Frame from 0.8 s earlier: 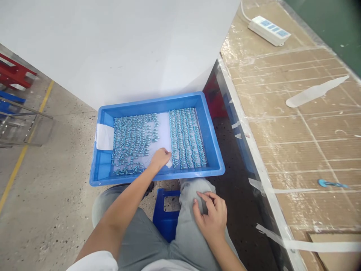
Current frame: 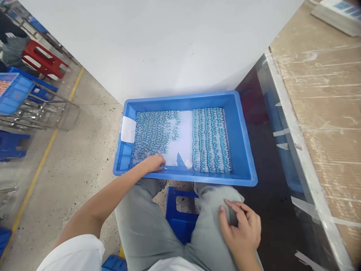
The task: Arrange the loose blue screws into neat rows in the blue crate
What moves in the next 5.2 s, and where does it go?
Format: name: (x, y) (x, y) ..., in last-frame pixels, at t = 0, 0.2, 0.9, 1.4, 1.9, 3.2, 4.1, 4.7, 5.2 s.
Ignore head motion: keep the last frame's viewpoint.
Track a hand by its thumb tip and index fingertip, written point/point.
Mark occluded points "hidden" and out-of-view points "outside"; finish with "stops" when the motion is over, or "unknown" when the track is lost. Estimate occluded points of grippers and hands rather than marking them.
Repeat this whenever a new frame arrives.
small blue screw: (165, 168) (168, 167) (196, 168) (201, 165) stops
left hand: (160, 169)/(163, 167) (162, 168)/(165, 168) (192, 170)/(190, 170) (194, 167)/(191, 168) (194, 169)/(190, 170) (194, 168)/(194, 170) (192, 167)/(195, 171) (194, 169)/(194, 171) (195, 169)/(197, 170)

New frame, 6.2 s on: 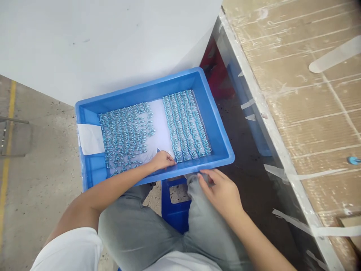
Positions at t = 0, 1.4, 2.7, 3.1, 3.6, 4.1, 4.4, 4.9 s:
left hand: (176, 165)/(173, 166) (175, 164)/(173, 167) (179, 163)/(177, 163) (179, 163)/(177, 162) (180, 163)/(177, 162) (179, 162)/(176, 162) (178, 156)/(174, 155) (179, 158)/(177, 156)
right hand: (201, 176)/(200, 173) (175, 161)/(180, 155) (206, 168)/(204, 165) stops

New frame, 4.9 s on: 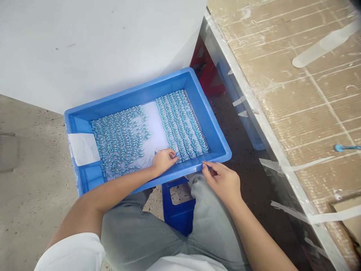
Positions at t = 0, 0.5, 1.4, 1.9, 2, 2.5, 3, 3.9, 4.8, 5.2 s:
left hand: (177, 158)/(176, 156) (174, 154)/(173, 155) (174, 154)/(171, 157) (176, 155)/(173, 159) (176, 156)/(173, 158) (175, 156)/(173, 158) (174, 152)/(172, 155) (177, 159)/(174, 162) (178, 163)/(174, 166) (178, 162)/(174, 167)

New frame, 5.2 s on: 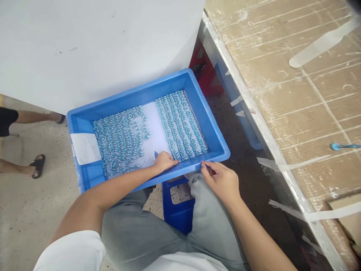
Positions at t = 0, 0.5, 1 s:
left hand: (178, 162)/(174, 166) (176, 158)/(171, 164) (173, 145)/(169, 147)

